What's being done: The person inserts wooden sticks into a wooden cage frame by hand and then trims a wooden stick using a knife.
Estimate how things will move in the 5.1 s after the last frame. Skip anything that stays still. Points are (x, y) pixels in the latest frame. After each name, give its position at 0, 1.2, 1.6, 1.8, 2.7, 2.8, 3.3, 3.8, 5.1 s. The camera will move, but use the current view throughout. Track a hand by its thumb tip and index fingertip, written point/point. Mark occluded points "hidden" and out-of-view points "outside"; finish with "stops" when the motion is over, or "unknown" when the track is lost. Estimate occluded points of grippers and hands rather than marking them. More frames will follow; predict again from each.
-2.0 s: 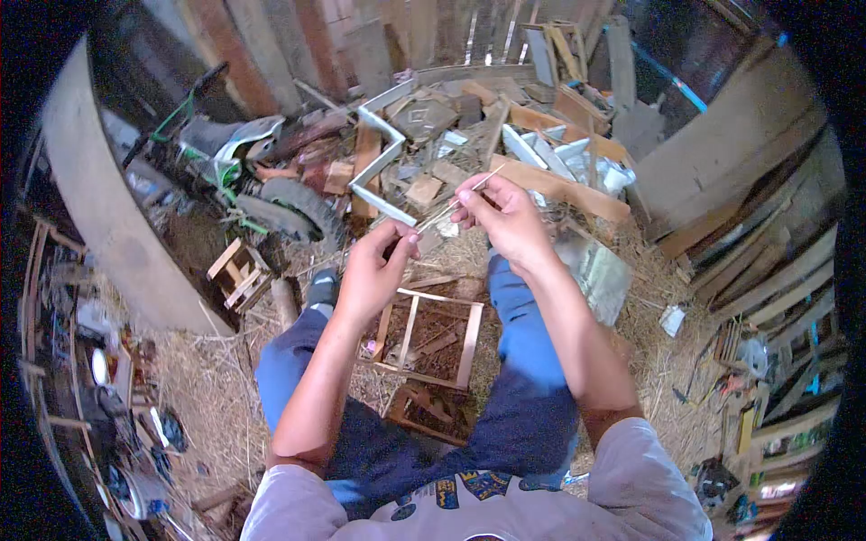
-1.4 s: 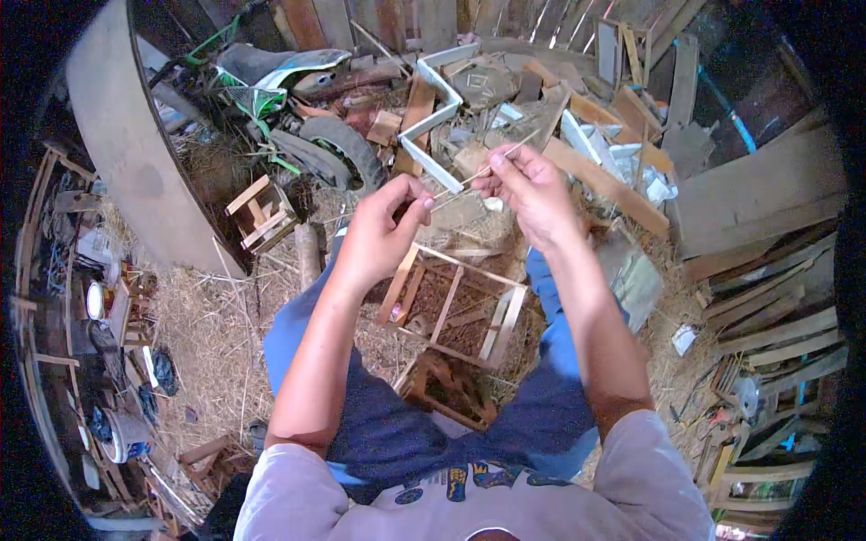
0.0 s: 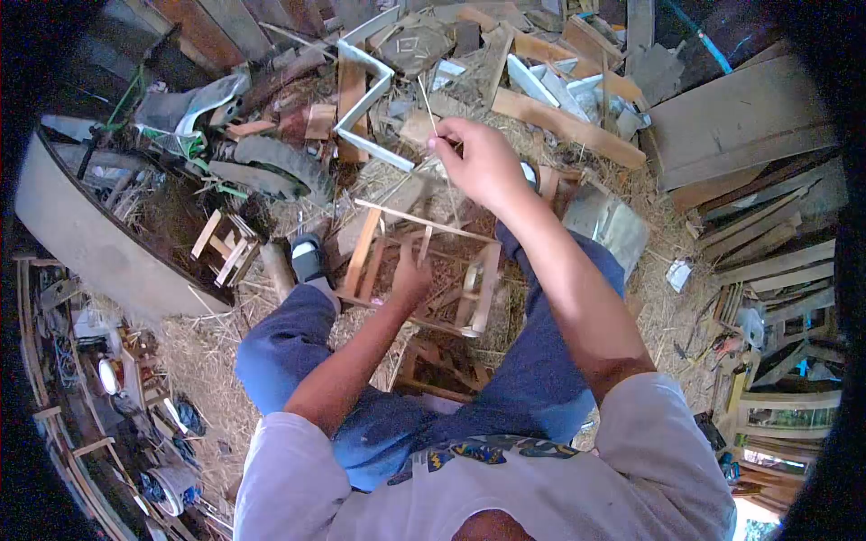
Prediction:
wooden cage frame: (418, 270) (303, 84) (337, 108) (369, 123) (403, 171) (402, 169) (393, 188) (397, 185) (424, 166)
thin wooden stick: (438, 141) hidden hidden hidden hidden hidden (466, 81) (468, 82) hidden
left hand: (428, 257)/(414, 242) (167, 116)/(218, 74) (185, 122)/(224, 85) (229, 129)/(264, 107) (298, 189)/(310, 171) (301, 187)/(310, 176) (286, 219)/(296, 194) (297, 233)/(288, 218) (365, 215)/(341, 191)
right hand: (434, 142)/(440, 139) (437, 19)/(422, 34) (441, 28)/(429, 36) (455, 39)/(446, 48) (475, 95)/(474, 116) (474, 94)/(473, 115) (441, 115)/(446, 124) (443, 112)/(450, 112) (474, 96)/(481, 108)

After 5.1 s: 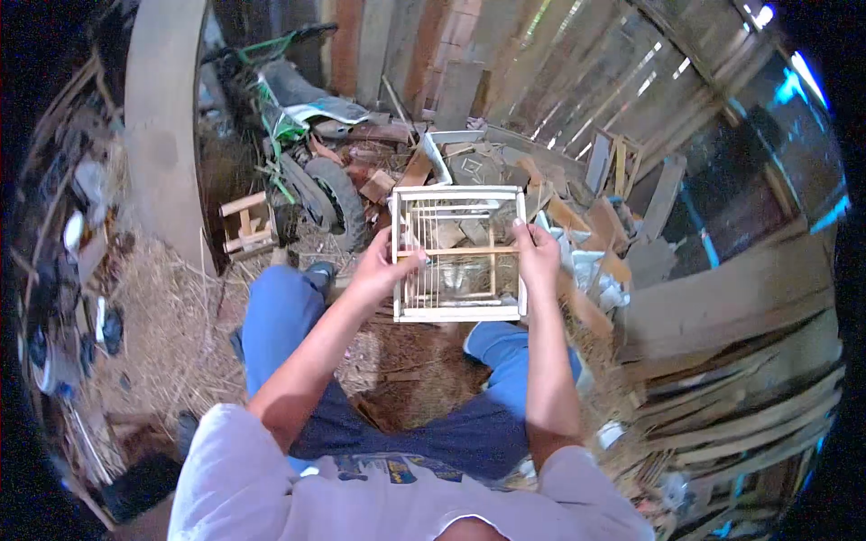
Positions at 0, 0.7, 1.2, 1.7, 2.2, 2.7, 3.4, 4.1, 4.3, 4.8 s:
wooden cage frame: (460, 253) (395, 281) (391, 271) (403, 262) (375, 140) (436, 143) (428, 138) (411, 128) stops
thin wooden stick: hidden (496, 249) (428, 279) (502, 291) (543, 195) (475, 214) (484, 236) (455, 234) (450, 234) (444, 232)
left hand: (423, 255)/(410, 234) (365, 258)/(362, 259) (349, 244)/(358, 245) (362, 261)/(356, 243) (358, 174)/(339, 166) (386, 200)/(363, 187) (377, 225)/(350, 184) (367, 215)/(333, 178) stops
right hand: (518, 221)/(516, 231) (485, 253)/(478, 240) (445, 291)/(440, 284) (516, 287)/(501, 285) (516, 195)/(504, 193) (460, 210)/(462, 199) (456, 226)/(465, 214) (422, 227)/(433, 211) (424, 222)/(430, 212) (419, 219)/(424, 209)

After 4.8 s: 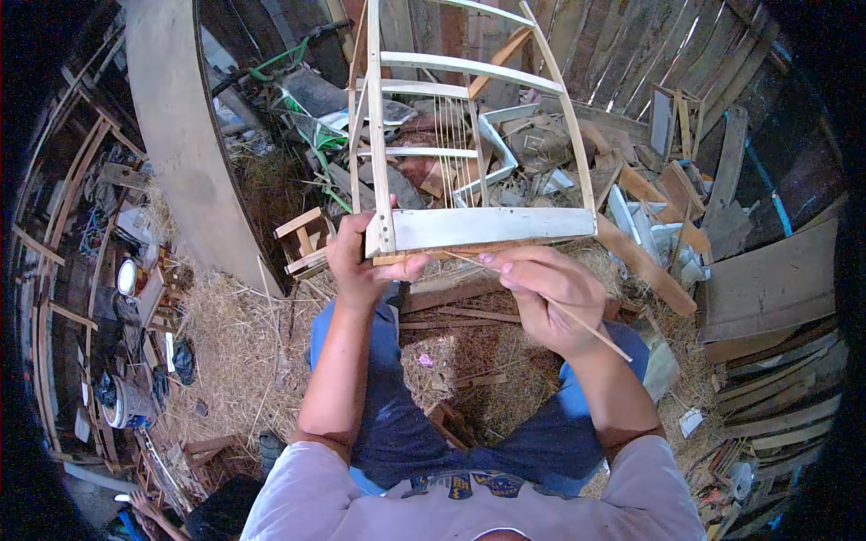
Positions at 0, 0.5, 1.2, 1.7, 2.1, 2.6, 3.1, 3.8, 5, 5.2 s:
wooden cage frame: (465, 139) (479, 139) (466, 159) (472, 178) (476, 188) (465, 185) (473, 205) (482, 208) (489, 220) (491, 219)
thin wooden stick: (539, 293) (479, 260) (510, 252) (505, 228) (510, 222) (504, 227) (461, 169) (478, 165) (500, 195) (502, 196)
left hand: (430, 261)/(378, 217) (436, 260)/(388, 214) (453, 257)/(407, 224) (434, 235)/(402, 219) (446, 238)/(415, 213) (444, 239)/(414, 221) (420, 207)/(406, 213) (441, 218)/(418, 193) (456, 228)/(432, 200) (459, 229)/(434, 200)
right hand: (504, 274)/(511, 269) (488, 270)/(483, 256) (489, 258)/(484, 252) (495, 239)/(496, 234) (497, 234)/(497, 234) (491, 231)/(487, 239) (497, 237)/(501, 233) (471, 244)/(475, 240) (481, 263)/(485, 259) (481, 263)/(485, 259)

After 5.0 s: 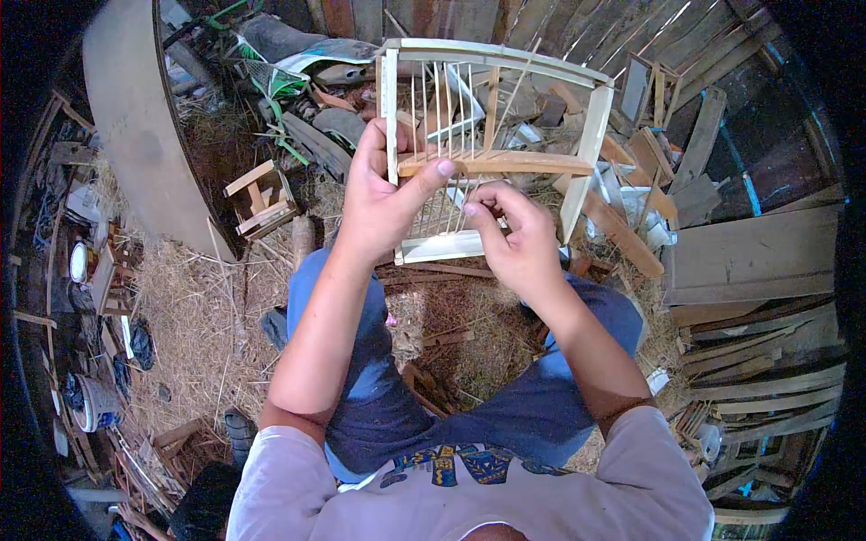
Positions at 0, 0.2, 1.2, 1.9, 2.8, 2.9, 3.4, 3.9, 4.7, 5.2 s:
wooden cage frame: (490, 156) (492, 155) (490, 158) (487, 165) (488, 167) (488, 170) (497, 161) (499, 162) (517, 200) (527, 214)
thin wooden stick: (497, 131) (499, 133) (502, 134) (499, 148) (495, 148) (496, 153) (493, 134) (499, 138) (538, 182) (544, 194)
left hand: (450, 163)/(420, 131) (453, 164)/(423, 130) (457, 172)/(426, 133) (451, 169)/(425, 138) (445, 168)/(419, 144) (448, 169)/(422, 145) (449, 157)/(423, 141) (453, 155)/(431, 137) (464, 174)/(458, 152) (484, 187)/(471, 182)
right hand: (472, 207)/(475, 203) (472, 207)/(475, 203) (476, 213)/(479, 211) (470, 227)/(475, 223) (471, 232)/(473, 230) (470, 232)/(472, 232) (479, 211)/(480, 205) (483, 211)/(486, 206) (572, 141)/(564, 139) (571, 142)/(581, 134)

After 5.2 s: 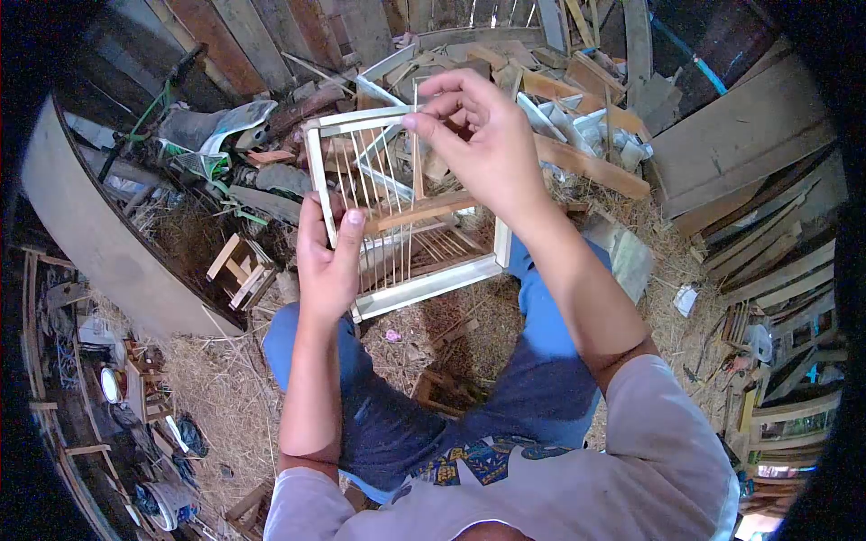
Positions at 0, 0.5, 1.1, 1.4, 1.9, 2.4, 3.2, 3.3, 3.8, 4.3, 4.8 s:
wooden cage frame: (413, 210) (410, 216) (407, 229) (411, 229) (411, 235) (412, 235) (407, 244) (414, 249) (444, 277) (453, 280) (453, 278)
thin wooden stick: (413, 185) (408, 200) (414, 211) (417, 216) (419, 223) (419, 226) (409, 235) (416, 242) (434, 273) stops
left hand: (353, 207)/(346, 206) (357, 209)/(348, 208) (365, 221)/(359, 211) (367, 222)/(360, 210) (378, 228)/(362, 225) (367, 234)/(360, 222) (360, 232)/(350, 227) (369, 235)/(362, 233) (385, 246)/(388, 239) (400, 249)/(397, 249) (397, 247)/(398, 248)
right hand: (415, 119)/(425, 104) (428, 118)/(425, 91) (438, 131)/(430, 114) (444, 139)/(434, 126) (449, 147)/(447, 135) (440, 147)/(445, 138) (470, 161)/(458, 159) (473, 173)/(464, 170) (502, 218)/(498, 217) (505, 205)/(499, 204) (487, 200)/(484, 195)

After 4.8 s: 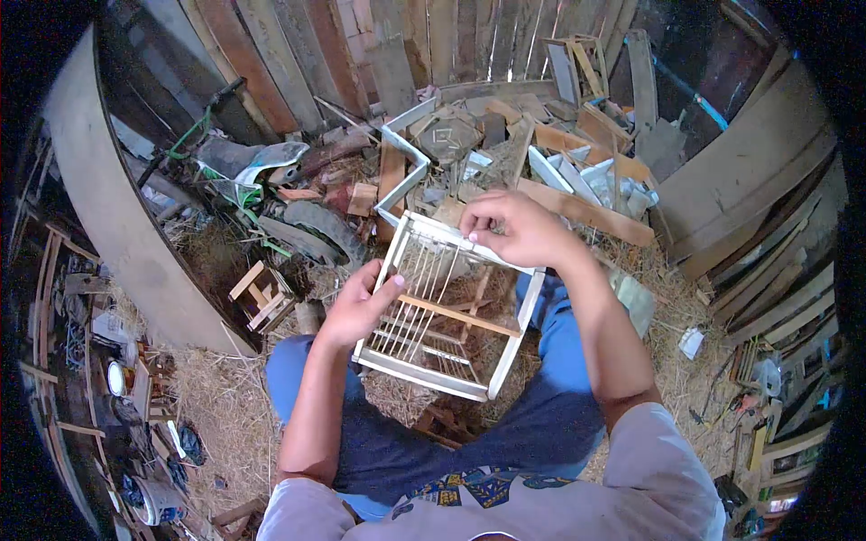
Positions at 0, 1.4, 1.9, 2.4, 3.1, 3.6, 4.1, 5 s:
wooden cage frame: (448, 307) (432, 294) (426, 279) (423, 281) (423, 270) (416, 270) (409, 274) (407, 276)
thin wooden stick: (437, 302) (426, 289) (417, 278) (414, 280) (418, 272) (410, 274) (405, 279) (405, 281)
left hand: (401, 277)/(403, 279) (394, 272)/(390, 277) (383, 263)/(378, 266) (378, 264)/(373, 268) (381, 257)/(378, 258) (374, 258)/(369, 260) (371, 264)/(367, 265) (375, 265)/(370, 264)
right hand: (476, 240)/(474, 235) (452, 231)/(451, 225) (456, 216)/(459, 207) (469, 200)/(481, 201) (424, 218)/(419, 229) (428, 208)/(419, 225) (417, 215)/(413, 232) (414, 221)/(421, 234)

